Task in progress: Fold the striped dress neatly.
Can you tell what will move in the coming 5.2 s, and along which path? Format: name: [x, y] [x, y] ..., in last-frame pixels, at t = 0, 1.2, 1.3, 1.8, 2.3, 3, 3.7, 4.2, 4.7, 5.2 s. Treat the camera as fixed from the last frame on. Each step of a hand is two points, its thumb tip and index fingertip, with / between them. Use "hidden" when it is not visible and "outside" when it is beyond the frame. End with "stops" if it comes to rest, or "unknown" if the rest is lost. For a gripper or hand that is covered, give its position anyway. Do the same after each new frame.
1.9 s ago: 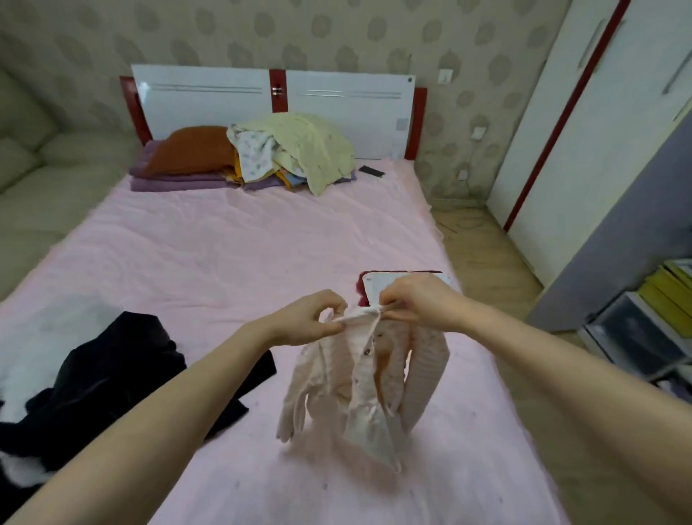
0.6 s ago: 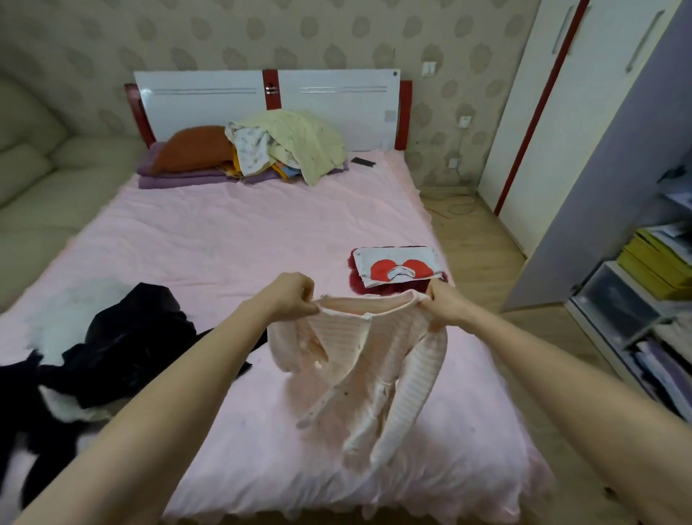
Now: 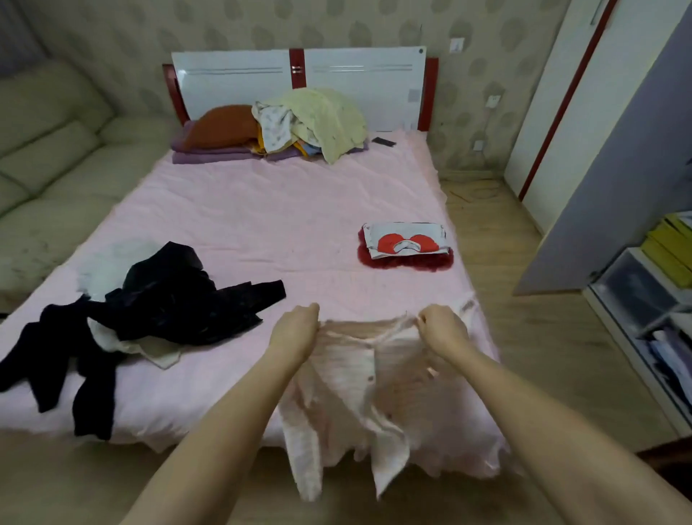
pink and white striped dress: [370, 395] [359, 342] [355, 335] [356, 322] [356, 325] [359, 331] [359, 329] stops
left hand: [308, 327]/[309, 326] [312, 277]/[314, 278] [316, 279]/[318, 281] [340, 287]/[327, 270] [349, 349]/[346, 355] [348, 370]/[343, 372] [352, 342]/[351, 343] [351, 345]/[351, 346] [353, 341]/[353, 341] [353, 341]/[355, 342]
right hand: [420, 323]/[424, 335] [387, 276]/[390, 286] [381, 275]/[382, 284] [374, 269]/[373, 275] [370, 329]/[368, 328] [369, 373]/[375, 364] [372, 345]/[371, 347] [371, 348]/[374, 345] [363, 341]/[363, 341] [359, 342]/[357, 342]

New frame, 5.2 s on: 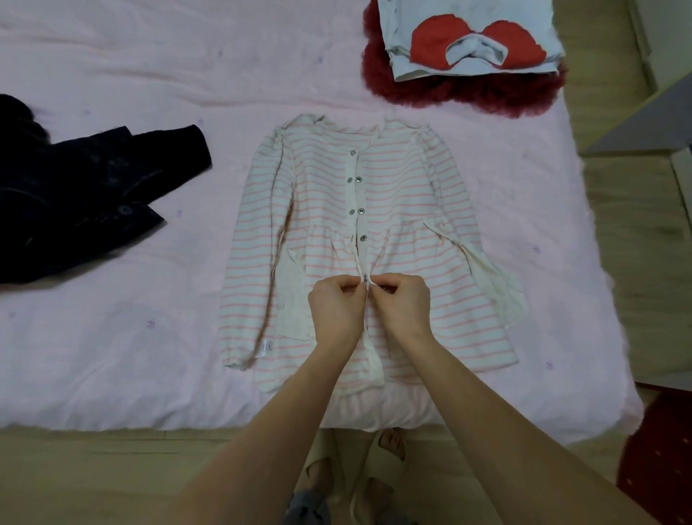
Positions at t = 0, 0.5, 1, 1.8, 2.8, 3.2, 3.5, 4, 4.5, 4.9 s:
pink and white striped dress: [364, 247] [365, 247] [365, 252] [367, 253] [369, 253] [369, 254] [367, 254] [344, 268] [334, 266] [316, 268]
left hand: [359, 282]/[364, 284] [362, 283]/[367, 287] [358, 344]/[354, 346] [367, 331]/[370, 333] [381, 344]/[385, 326] [378, 357]/[380, 331] [291, 395]/[295, 348] [185, 367]/[218, 335] [191, 326]/[187, 311] [138, 297]/[135, 303]
right hand: [372, 283]/[366, 281] [377, 285]/[372, 280] [391, 333]/[407, 326] [386, 328]/[392, 341] [375, 318]/[377, 340] [384, 317]/[394, 344] [331, 375]/[334, 351] [288, 356]/[301, 357] [236, 392]/[255, 345] [242, 363]/[244, 352]

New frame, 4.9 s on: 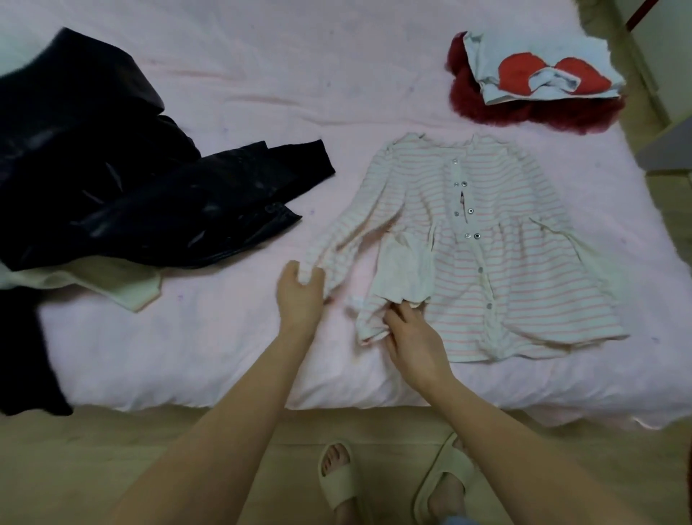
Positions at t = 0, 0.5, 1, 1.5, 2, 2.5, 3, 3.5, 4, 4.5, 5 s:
left hand: [314, 272]/[318, 276] [347, 348]/[349, 328] [330, 332]/[336, 326] [322, 336]/[326, 332] [320, 329]/[322, 326] [308, 354]/[310, 354] [333, 346]/[348, 331] [311, 352]/[330, 344] [340, 354]/[341, 353] [362, 309]/[358, 274] [507, 351]/[508, 344]
right hand: [388, 336]/[387, 327] [363, 335]/[363, 330] [380, 350]/[378, 341] [370, 330]/[369, 328] [385, 356]/[381, 353] [425, 357]/[420, 354] [441, 352]/[436, 345] [447, 368]/[432, 355] [444, 412]/[428, 376] [407, 326]/[410, 291] [586, 354]/[575, 322]

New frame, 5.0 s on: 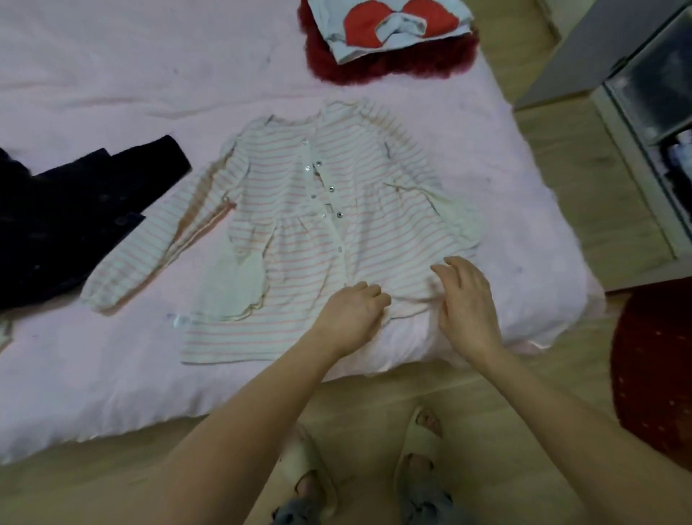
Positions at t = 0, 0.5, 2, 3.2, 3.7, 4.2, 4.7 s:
pink and white striped dress: [333, 225] [358, 221] [361, 218] [351, 221] [352, 221] [356, 220] [346, 222]
left hand: [377, 312]/[380, 306] [441, 245]/[437, 261] [440, 252]/[443, 244] [386, 307]/[400, 287] [378, 308]/[399, 275] [388, 274]/[386, 278] [372, 340]/[381, 331]
right hand: [448, 298]/[438, 271] [479, 253]/[477, 248] [487, 247]/[485, 235] [515, 264]/[487, 250] [493, 262]/[492, 253] [491, 247]/[486, 252] [498, 258]/[507, 261]

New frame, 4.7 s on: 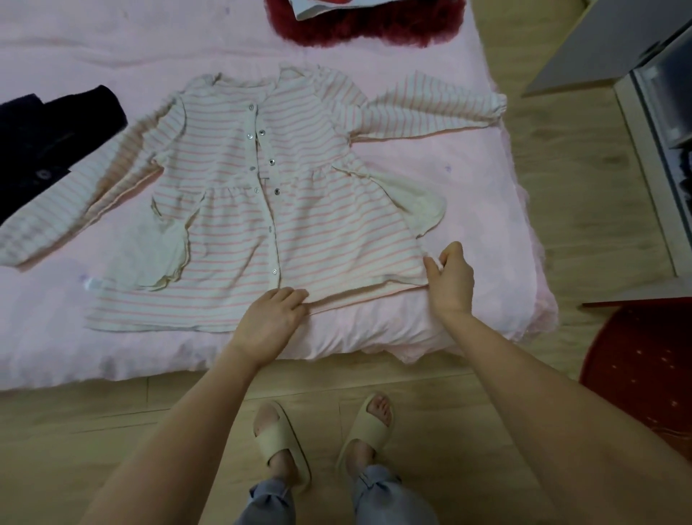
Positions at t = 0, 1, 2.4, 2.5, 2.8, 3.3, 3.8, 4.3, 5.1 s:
left hand: [285, 330]/[296, 322] [251, 322]/[256, 304] [291, 314]/[289, 305] [279, 252]/[276, 265] [254, 174]/[248, 174] [250, 169]/[253, 168] [257, 164]/[260, 169] [267, 175]/[271, 170] [248, 100]/[241, 105]
right hand: [434, 258]/[442, 261] [299, 286]/[311, 303] [306, 268]/[292, 256] [299, 226]/[290, 230] [277, 174]/[278, 169] [269, 174]/[273, 167] [265, 173]/[266, 168] [268, 174]/[273, 172] [247, 104]/[255, 105]

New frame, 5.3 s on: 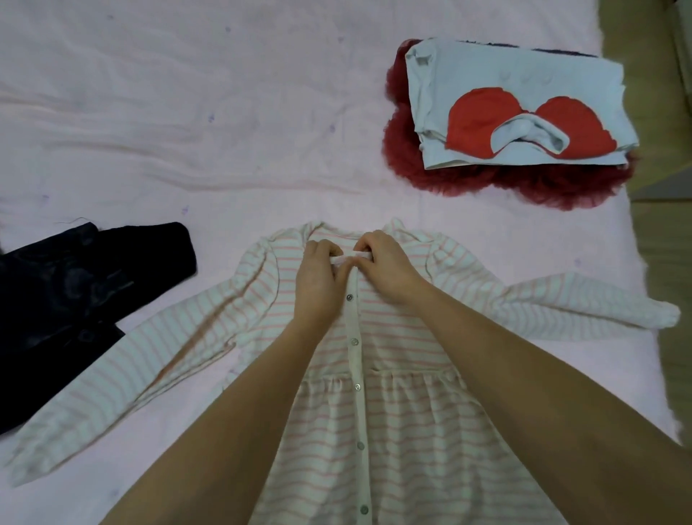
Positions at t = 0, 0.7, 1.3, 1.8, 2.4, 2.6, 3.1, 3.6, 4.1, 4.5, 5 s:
pink and white striped dress: [358, 384] [367, 357] [361, 350] [355, 356] [356, 355] [359, 357] [341, 400] [280, 460] [268, 466] stops
left hand: [348, 257]/[339, 255] [397, 215]/[391, 202] [300, 205]/[300, 209] [292, 227]/[289, 231] [282, 222]/[279, 215] [281, 217]/[269, 211] [35, 360]/[34, 361] [34, 464]/[17, 472] [38, 473]/[8, 449] [5, 448]/[2, 442] [12, 446]/outside
right hand: [352, 257]/[356, 255] [437, 222]/[442, 233] [341, 225]/[338, 223] [314, 217]/[324, 239] [311, 216]/[304, 214] [310, 218]/[305, 211] [208, 331]/[210, 298] [135, 417]/[128, 409] [109, 399]/[119, 391] [111, 397]/[122, 403] [102, 388]/[112, 395]

